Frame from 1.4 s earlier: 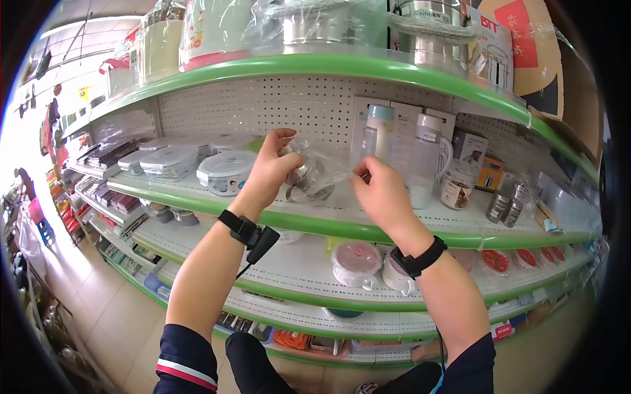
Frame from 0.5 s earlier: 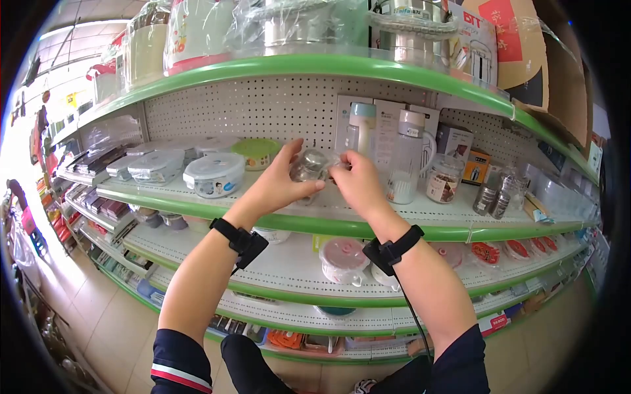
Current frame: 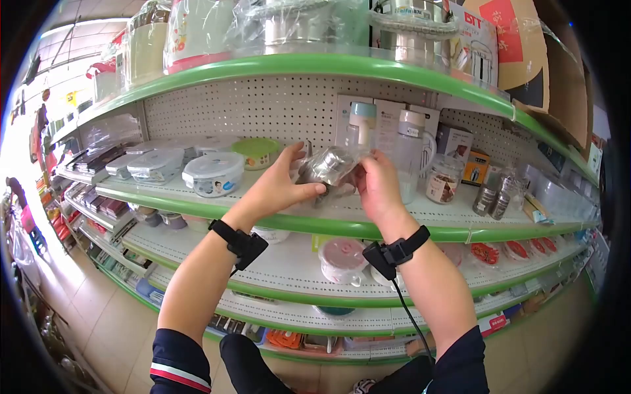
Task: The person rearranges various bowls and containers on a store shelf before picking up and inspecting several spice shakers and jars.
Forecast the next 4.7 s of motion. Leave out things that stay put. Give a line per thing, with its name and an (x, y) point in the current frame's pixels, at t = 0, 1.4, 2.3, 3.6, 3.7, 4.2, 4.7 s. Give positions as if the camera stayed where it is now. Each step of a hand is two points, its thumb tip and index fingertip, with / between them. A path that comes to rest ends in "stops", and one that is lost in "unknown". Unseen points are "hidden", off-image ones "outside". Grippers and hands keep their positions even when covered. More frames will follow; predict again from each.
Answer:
steel oil pot in plastic bag: (325, 170) (339, 172) (334, 168) (338, 169) (340, 170) (345, 170) (434, 175)
left hand: (322, 189)/(297, 147) (314, 181)/(293, 160) (321, 191)/(301, 169) (315, 188)/(292, 166) (315, 188)/(293, 165) (306, 182)/(278, 148) (352, 198)/(363, 182)
right hand: (357, 155)/(351, 153) (308, 195)/(328, 150) (422, 158)/(440, 148) (434, 196)/(438, 194) (434, 196)/(439, 194) (438, 195)/(444, 188) (441, 189)/(448, 186)

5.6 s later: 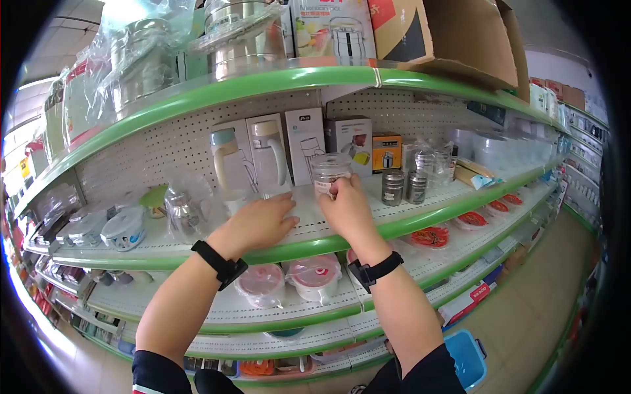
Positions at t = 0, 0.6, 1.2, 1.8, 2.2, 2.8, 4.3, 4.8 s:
left hand: (294, 222)/(291, 204) (288, 216)/(281, 201) (244, 215)/(230, 199) (251, 210)/(234, 190) (268, 205)/(256, 190) (282, 208)/(275, 184) (251, 226)/(246, 220) (251, 226)/(246, 219)
right hand: (325, 196)/(335, 190) (326, 196)/(336, 190) (325, 197)/(335, 190) (326, 197)/(336, 191) (326, 196)/(335, 191) (327, 197)/(336, 191) (387, 180)/(401, 168) (383, 188)/(401, 164)

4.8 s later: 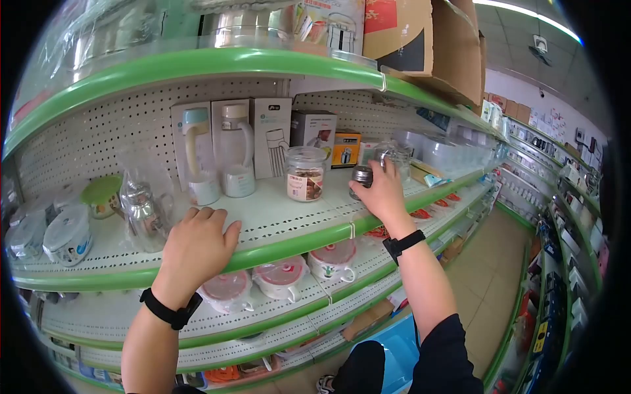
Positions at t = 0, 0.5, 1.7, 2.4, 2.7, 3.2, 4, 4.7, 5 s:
labeled glass storage jar: (305, 174) (305, 174) (305, 174) (305, 174) (305, 174) (305, 174) (305, 174) (302, 166) (317, 168)
small steel spice shaker: (361, 182) (360, 183) (345, 188) (318, 197) (293, 203) (288, 204) stops
right hand: (355, 184)/(371, 162) (352, 184)/(369, 167) (338, 190)/(349, 169) (310, 203)/(326, 176) (287, 211)/(306, 179) (290, 208)/(313, 172) (328, 187)/(331, 180) (296, 168)/(313, 144) (308, 166)/(324, 147)

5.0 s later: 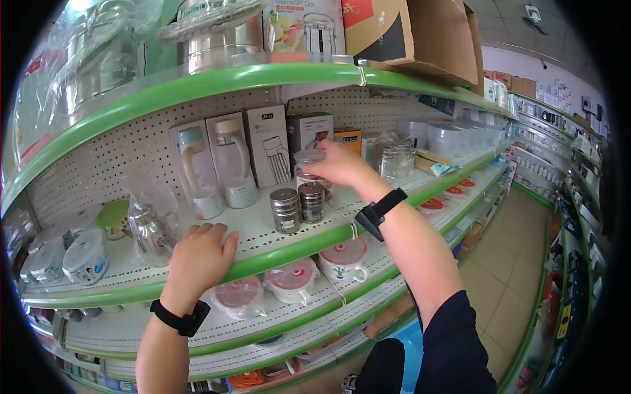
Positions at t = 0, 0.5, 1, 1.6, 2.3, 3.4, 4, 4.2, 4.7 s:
labeled glass storage jar: (313, 171) (338, 169) (337, 163) (335, 164) (335, 164) (327, 163) stops
left hand: (231, 238)/(223, 232) (232, 238)/(223, 231) (231, 238)/(222, 235) (230, 237)/(222, 232) (231, 238)/(223, 232) (231, 237)/(223, 231) (231, 237)/(224, 230) (227, 238)/(222, 228) (124, 237)/(104, 213)
right hand: (303, 171)/(319, 149) (338, 149)/(350, 152) (336, 163)/(346, 141) (341, 165)/(348, 146) (335, 160)/(346, 145) (331, 173)/(338, 147) (356, 198)/(356, 191) (358, 197)/(358, 195) (358, 196)/(358, 199)

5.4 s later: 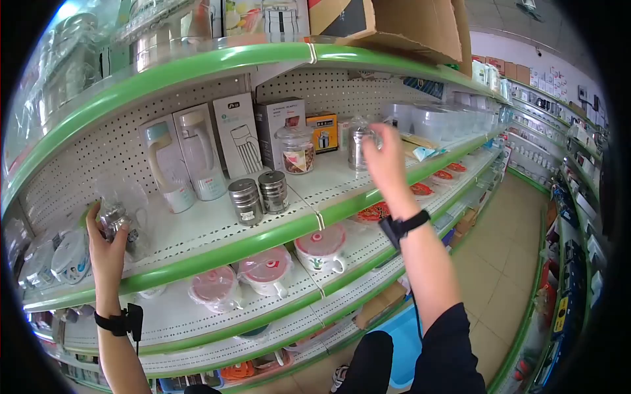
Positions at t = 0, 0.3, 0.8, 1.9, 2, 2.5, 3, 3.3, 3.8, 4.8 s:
steel oil pot in plastic bag: (120, 229) (119, 227) (120, 228) (120, 227) (119, 227) (119, 228) (112, 226) (103, 220) (285, 253) (386, 134)
tall steel shaker in plastic wrap: (359, 148) (361, 149) (359, 148) (312, 173) (304, 174) (297, 174) stops
tall steel shaker in plastic wrap: hidden hidden hidden (331, 171) (321, 173) (318, 173) (322, 162) stops
left hand: (121, 227)/(100, 205) (121, 228)/(105, 207) (121, 229)/(105, 207) (122, 230)/(105, 209) (121, 229)/(105, 209) (126, 235)/(105, 207) (123, 234)/(95, 207) (114, 232)/(79, 203) (283, 274)/(264, 223) (243, 204)/(215, 160)
right hand: (362, 137)/(372, 125) (347, 140)/(370, 118) (346, 144)/(364, 126) (295, 152)/(321, 141) (284, 155)/(312, 141) (281, 141)/(310, 132) (337, 144)/(352, 133) (307, 214)/(323, 174) (281, 276)/(307, 213) (382, 129)/(398, 123)

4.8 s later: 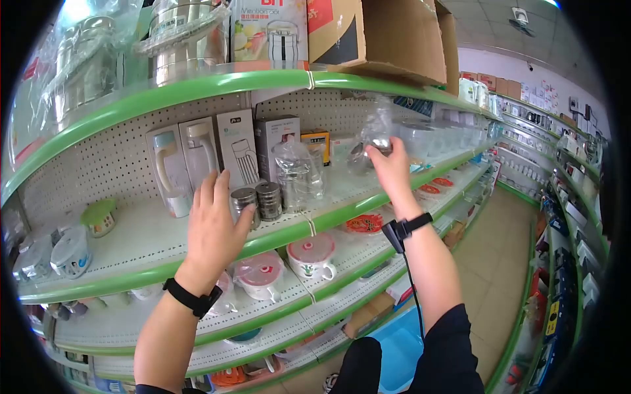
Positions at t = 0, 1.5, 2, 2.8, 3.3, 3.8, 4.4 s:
steel oil pot in plastic bag: (373, 151) (334, 161) stops
small steel spice shaker: (245, 207) (245, 207) (246, 215) (243, 198) (244, 191) (242, 187) (236, 191)
small steel spice shaker: (269, 201) (269, 201) (267, 199) (260, 184) stops
tall steel shaker in plastic wrap: (294, 184) (294, 184) (294, 184) (294, 184) (294, 184) (293, 181) (284, 174)
left hand: (246, 209)/(223, 169) (259, 219)/(242, 183) (272, 212)/(257, 187) (265, 191)/(248, 171) (246, 192)/(233, 177) (251, 206)/(242, 194) (223, 234)/(217, 217)
right hand: (369, 146)/(384, 141) (329, 174)/(339, 162) (329, 177)/(339, 165) (330, 178)/(338, 170) (333, 174)/(339, 167) (296, 204)/(311, 183) (282, 191)/(298, 178)

